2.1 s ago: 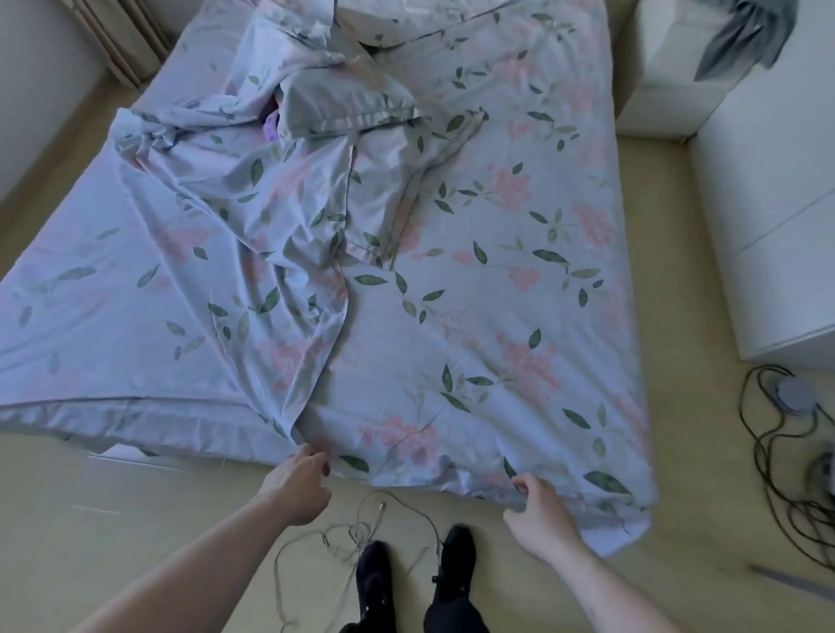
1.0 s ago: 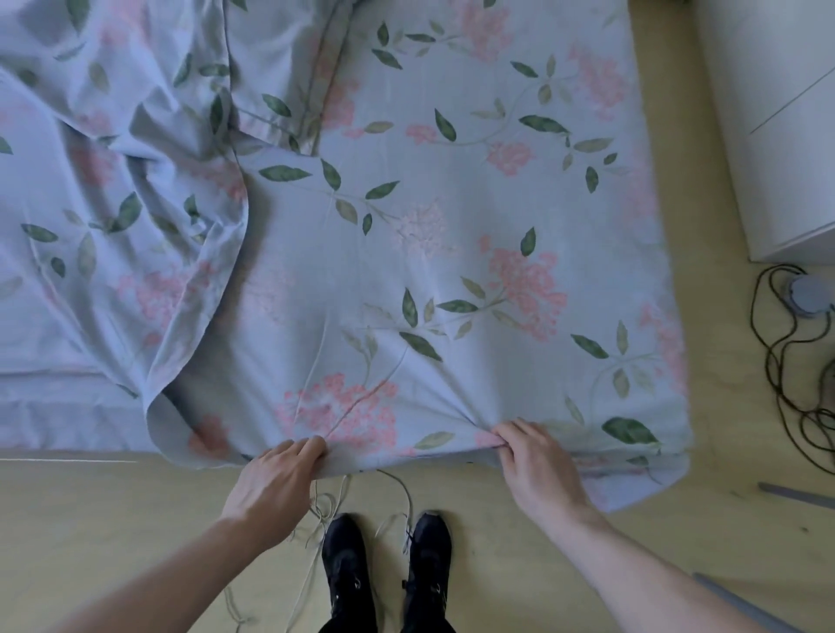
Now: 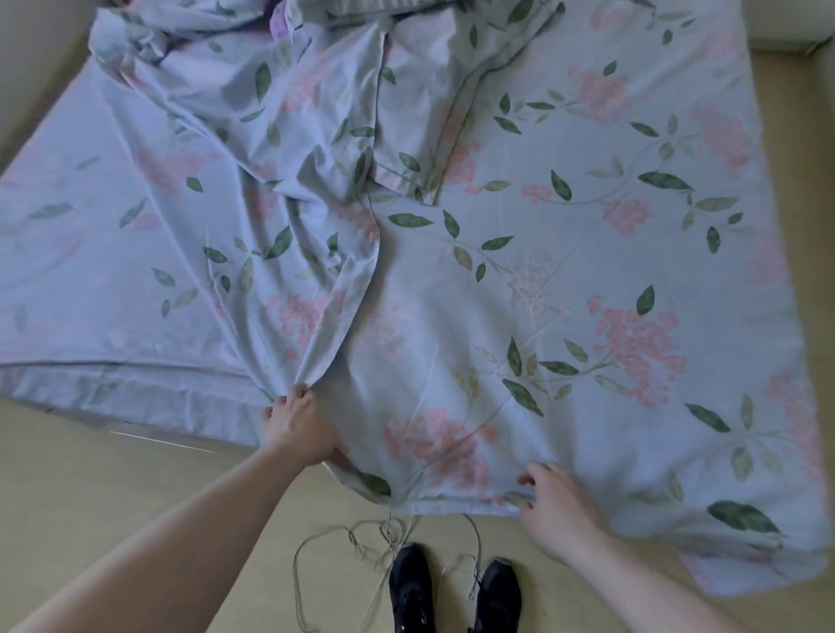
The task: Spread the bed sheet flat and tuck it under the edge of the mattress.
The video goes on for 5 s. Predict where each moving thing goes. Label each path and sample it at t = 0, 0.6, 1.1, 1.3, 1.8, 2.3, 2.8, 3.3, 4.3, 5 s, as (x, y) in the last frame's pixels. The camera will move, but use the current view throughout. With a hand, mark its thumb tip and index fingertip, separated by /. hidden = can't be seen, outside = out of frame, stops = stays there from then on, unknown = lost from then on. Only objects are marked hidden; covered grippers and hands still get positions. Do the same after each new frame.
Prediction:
floral bed sheet: (483, 261) (443, 213) (442, 153) (444, 132) (423, 103) (341, 135) (268, 125) (211, 106) outside (16, 119)
left hand: (323, 427)/(318, 404) (215, 385)/(240, 372) (168, 332)/(206, 314) (153, 319)/(197, 303) (99, 299)/(112, 307) outside outside outside outside outside
right hand: (518, 495)/(514, 477) (319, 455)/(336, 401) (277, 377)/(267, 392) (293, 363)/(295, 372) (297, 360)/(274, 359) (263, 393)/(245, 411) (40, 351)/(117, 308) outside outside outside

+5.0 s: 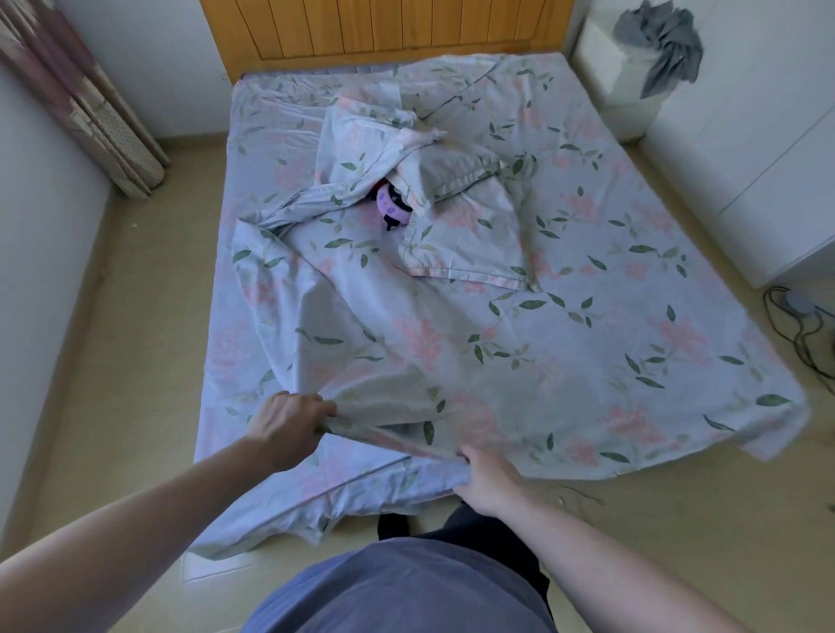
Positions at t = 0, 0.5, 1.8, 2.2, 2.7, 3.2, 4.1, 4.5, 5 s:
floral bed sheet: (502, 313) (493, 321) (479, 317) (476, 320) (471, 320) (467, 323) (465, 354) (438, 370) (368, 376)
left hand: (320, 418)/(332, 416) (281, 450)/(295, 443) (216, 480)/(263, 450) (214, 485)/(240, 474) (217, 483)/(229, 467) (135, 520)/(146, 513) (143, 551)/(113, 532) (6, 579)/(34, 525) (5, 578)/(8, 566)
right hand: (454, 479)/(457, 449) (378, 463)/(388, 478) (392, 462)/(380, 477) (389, 459)/(380, 470) (382, 466)/(378, 482) (385, 468)/(377, 479) (400, 462)/(415, 484) (378, 491)/(387, 514) (356, 523)/(356, 549)

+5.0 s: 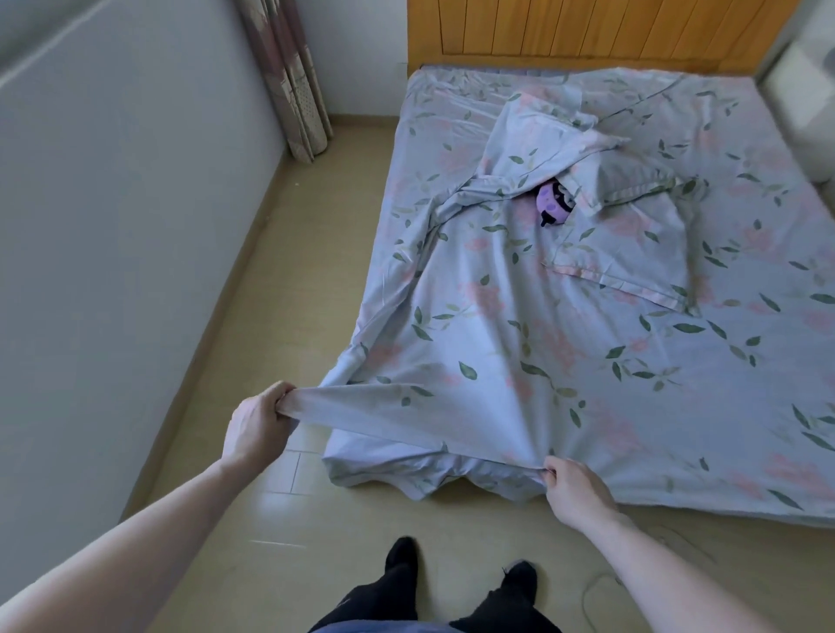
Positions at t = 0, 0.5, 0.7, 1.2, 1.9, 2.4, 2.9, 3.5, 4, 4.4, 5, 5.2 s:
floral bed sheet: (613, 333) (500, 332) (472, 358) (439, 380) (434, 354) (412, 350) (401, 354) (408, 358) (435, 374) (453, 380) (509, 374) (524, 379)
left hand: (286, 418)/(292, 409) (254, 468)/(275, 468) (257, 501)/(278, 500) (316, 515)/(316, 509) (324, 408)/(323, 414) (320, 433)/(317, 440) (297, 468)/(303, 466) (313, 460)/(306, 459) (369, 458)/(370, 465) (363, 465)/(366, 474) (392, 455)/(387, 466) (449, 448)/(445, 446)
right hand: (551, 469)/(555, 489) (517, 474)/(528, 495) (497, 494)/(510, 513) (487, 528)/(487, 525) (459, 458)/(467, 442) (458, 450)/(461, 452) (455, 448)/(458, 446) (462, 464)/(465, 465) (493, 475)/(489, 480) (496, 486)/(491, 491) (506, 500)/(502, 505) (538, 469)/(539, 484)

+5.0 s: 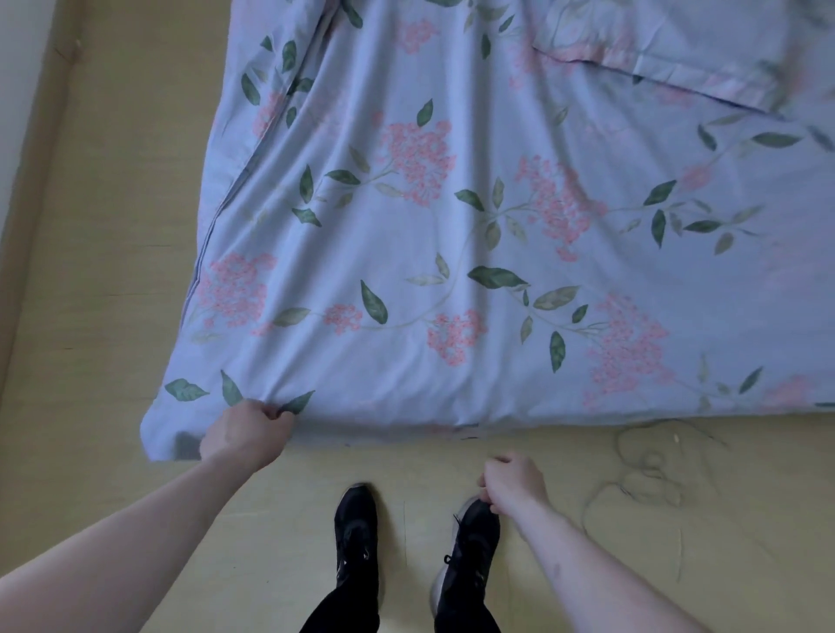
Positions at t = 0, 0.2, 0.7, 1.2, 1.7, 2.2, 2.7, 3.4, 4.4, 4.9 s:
floral bed sheet: (502, 228) (507, 229) (510, 230) (515, 226) (522, 225) (588, 161) stops
left hand: (285, 415)/(278, 435) (386, 393)/(379, 390) (481, 373)/(474, 371) (463, 372)/(472, 376) (458, 373)/(455, 368) (340, 470)/(325, 408) (167, 479)/(183, 448) outside outside outside
right hand: (491, 460)/(485, 466) (543, 402)/(543, 423) (615, 401)/(603, 416) (645, 428)/(638, 444) (642, 437)/(632, 443) (532, 464)/(524, 416) (411, 456)/(414, 401) (80, 465)/(167, 343) outside outside

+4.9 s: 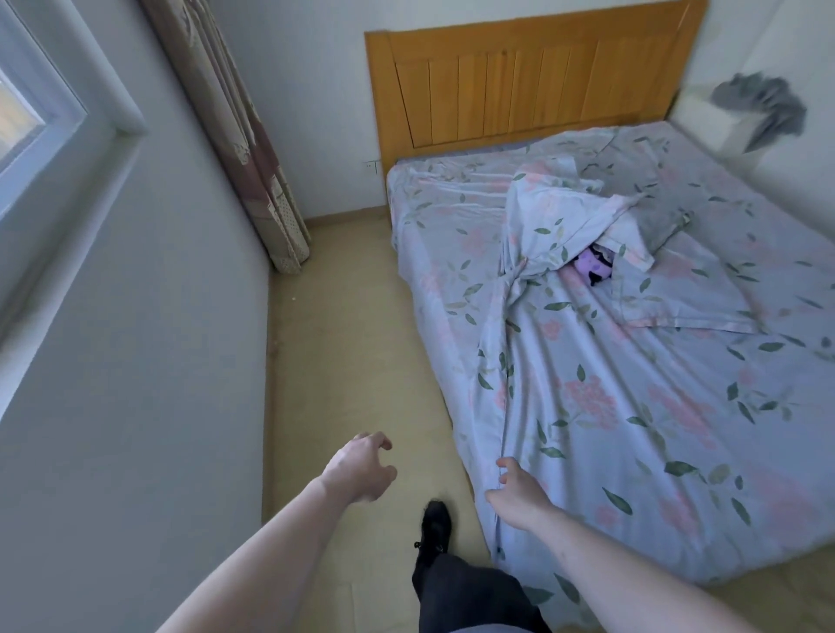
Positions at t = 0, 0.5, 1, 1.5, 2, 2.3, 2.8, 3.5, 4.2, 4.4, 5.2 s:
floral bed sheet: (672, 359) (672, 359) (672, 359) (672, 359) (672, 359) (583, 359) (576, 351) (565, 316) (559, 248) (560, 239) (540, 213)
left hand: (393, 463)/(388, 439) (413, 351)/(413, 340) (452, 314)/(457, 307) (463, 305)/(469, 304) (479, 337)/(505, 332) (482, 347)/(488, 346) (443, 318)/(445, 318) (410, 283)/(416, 280) (421, 256)/(423, 258) (424, 253)/(425, 254) (426, 209)/(428, 205)
right hand: (497, 493)/(498, 460) (494, 390)/(502, 375) (508, 377)/(526, 373) (491, 382)/(511, 386) (491, 421)/(513, 425) (493, 424)/(497, 425) (460, 404)/(465, 408) (451, 385)/(449, 384) (455, 264)/(461, 272) (462, 244)/(466, 259) (453, 222)/(452, 216)

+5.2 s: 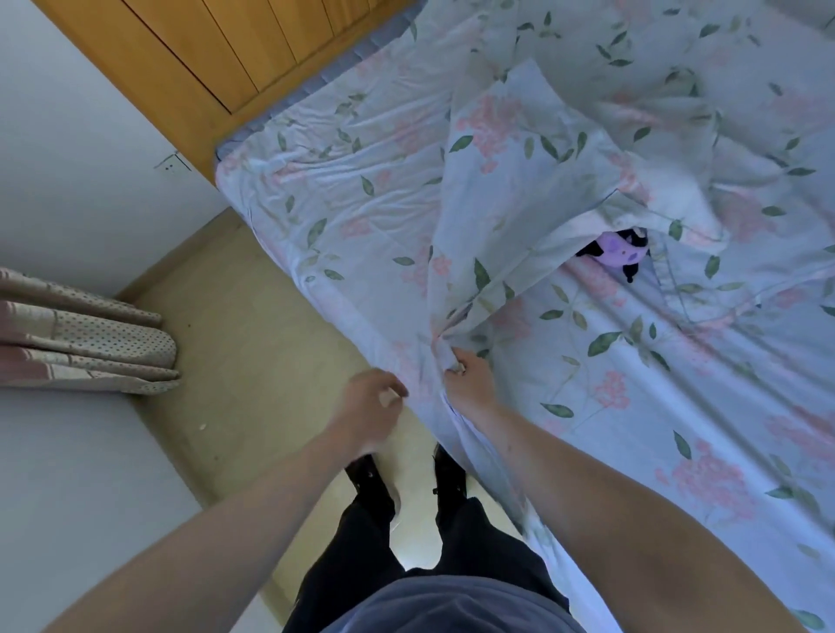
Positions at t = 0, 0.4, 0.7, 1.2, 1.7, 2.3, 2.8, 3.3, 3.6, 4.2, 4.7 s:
floral bed sheet: (652, 346) (651, 316) (653, 306) (616, 264) (553, 249) (476, 234) (435, 227) (426, 167) (393, 134) (327, 17) (313, 11)
left hand: (399, 393)/(403, 393) (429, 334)/(416, 320) (405, 328)/(408, 332) (376, 317)/(376, 324) (347, 336)/(346, 337) (301, 249)/(308, 245) (254, 243)/(254, 269) (234, 229)/(241, 248) (231, 235)/(216, 251) (221, 137)/(206, 131) (122, 146)/(137, 154)
right hand: (455, 375)/(455, 378) (409, 382)/(386, 369) (408, 393)/(394, 387) (470, 280)/(466, 304) (416, 238)/(417, 220) (285, 234)/(266, 215) (360, 254)/(381, 256) (340, 218)/(351, 238) (330, 185)/(329, 188) (176, 89)/(191, 96) (224, 116)/(226, 106)

